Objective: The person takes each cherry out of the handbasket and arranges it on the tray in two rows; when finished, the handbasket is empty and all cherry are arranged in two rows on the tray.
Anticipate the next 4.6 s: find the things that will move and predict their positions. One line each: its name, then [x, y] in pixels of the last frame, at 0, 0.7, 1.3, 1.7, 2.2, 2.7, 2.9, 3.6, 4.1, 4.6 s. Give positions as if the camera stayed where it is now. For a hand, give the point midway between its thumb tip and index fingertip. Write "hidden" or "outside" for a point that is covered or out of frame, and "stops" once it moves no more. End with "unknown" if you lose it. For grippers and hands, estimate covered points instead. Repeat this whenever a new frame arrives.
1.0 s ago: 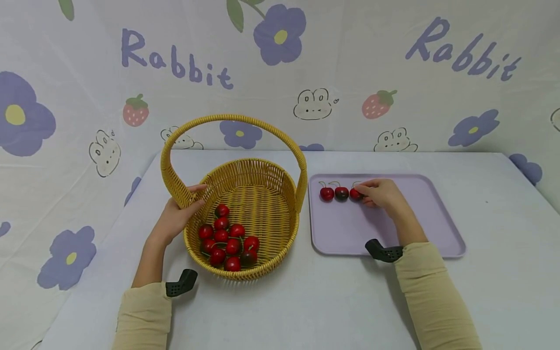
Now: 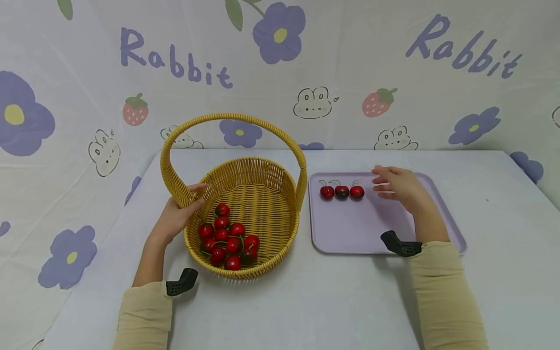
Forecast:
red cherry with stem: [252, 242] [252, 242] [252, 242] [252, 242] [252, 242] [252, 242] [252, 242] [250, 242] [251, 236] [253, 224]
right hand: [369, 170] [369, 152] [340, 168] [307, 191] [268, 211] [253, 215] [252, 220] [253, 235] [253, 232] [254, 223]

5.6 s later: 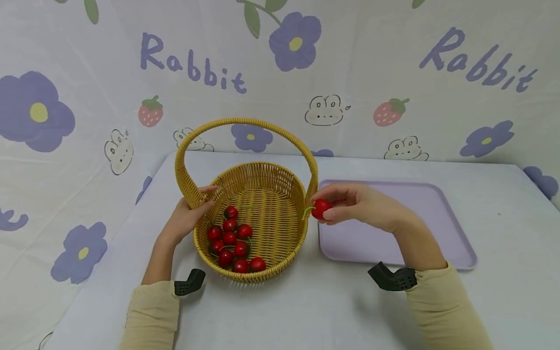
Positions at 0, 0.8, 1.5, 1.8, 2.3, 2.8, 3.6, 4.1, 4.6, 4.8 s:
red cherry with stem: [321, 209] [367, 179] [381, 180] [385, 186] [383, 196] [381, 200] stops
right hand: [320, 206] [363, 178] [376, 177] [380, 182] [377, 192] stops

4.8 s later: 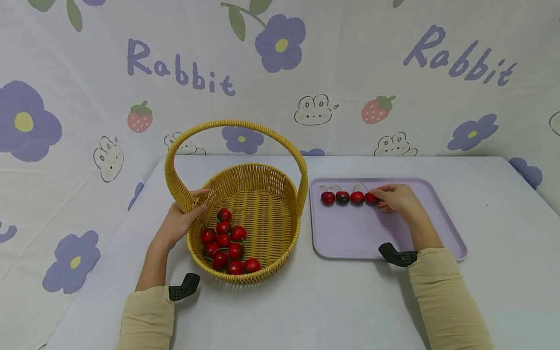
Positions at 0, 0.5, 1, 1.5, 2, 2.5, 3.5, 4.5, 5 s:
right hand: [369, 190] [369, 191] [370, 191] [377, 189] [381, 176] [369, 166] [298, 204] [254, 238] [249, 248]

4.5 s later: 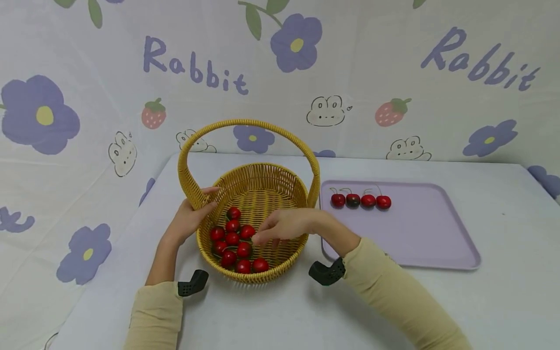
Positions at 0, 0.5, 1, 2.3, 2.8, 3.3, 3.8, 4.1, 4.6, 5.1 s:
red cherry with stem: [260, 265] [260, 265] [259, 266] [256, 235] [262, 224] [282, 222] [324, 213] [347, 194] [365, 177] [378, 177]
right hand: [263, 238] [258, 247] [262, 257] [260, 230] [266, 218] [286, 214] [324, 208] [342, 189] [362, 172] [375, 171]

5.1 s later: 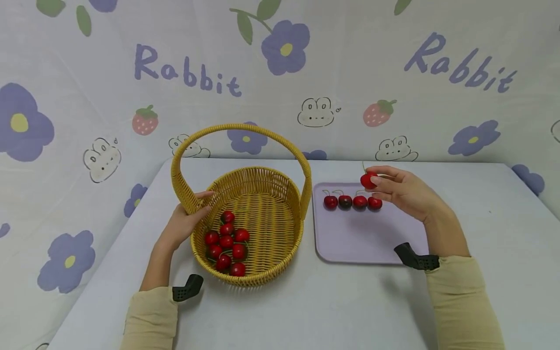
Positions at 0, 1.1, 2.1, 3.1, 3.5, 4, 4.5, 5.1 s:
red cherry with stem: [369, 181] [384, 193] [382, 199] stops
right hand: [365, 176] [381, 188] [379, 194] [379, 193] [380, 193] [381, 192] [390, 185] [378, 173]

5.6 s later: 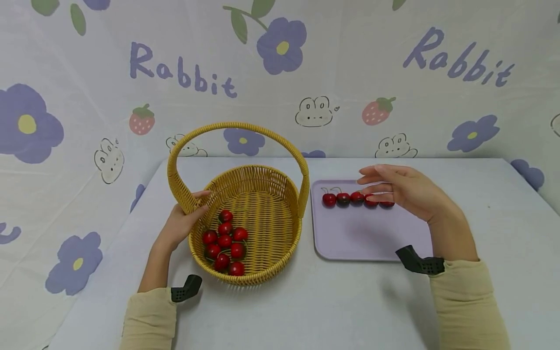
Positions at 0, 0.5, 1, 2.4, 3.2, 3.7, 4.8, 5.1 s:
red cherry with stem: [236, 269] [236, 269] [236, 269] [236, 269] [236, 269] [236, 268] [241, 235] [249, 231]
right hand: [364, 173] [344, 183] [310, 204] [259, 222] [247, 241] [243, 256] [246, 229] [252, 223]

